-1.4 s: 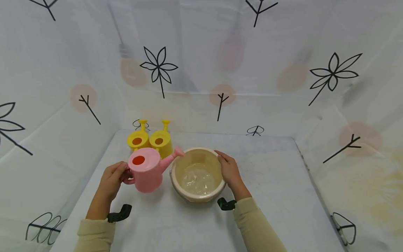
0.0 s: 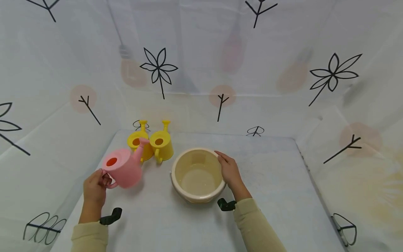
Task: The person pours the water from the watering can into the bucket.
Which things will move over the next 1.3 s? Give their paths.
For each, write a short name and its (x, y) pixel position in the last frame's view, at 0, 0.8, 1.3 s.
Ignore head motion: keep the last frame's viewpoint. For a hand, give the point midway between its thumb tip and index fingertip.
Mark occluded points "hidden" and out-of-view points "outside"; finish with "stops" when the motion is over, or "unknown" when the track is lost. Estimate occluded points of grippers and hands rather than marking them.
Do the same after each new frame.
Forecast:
pink watering can: (123, 168) (111, 160) hidden
left hand: (108, 173) (101, 165) unknown

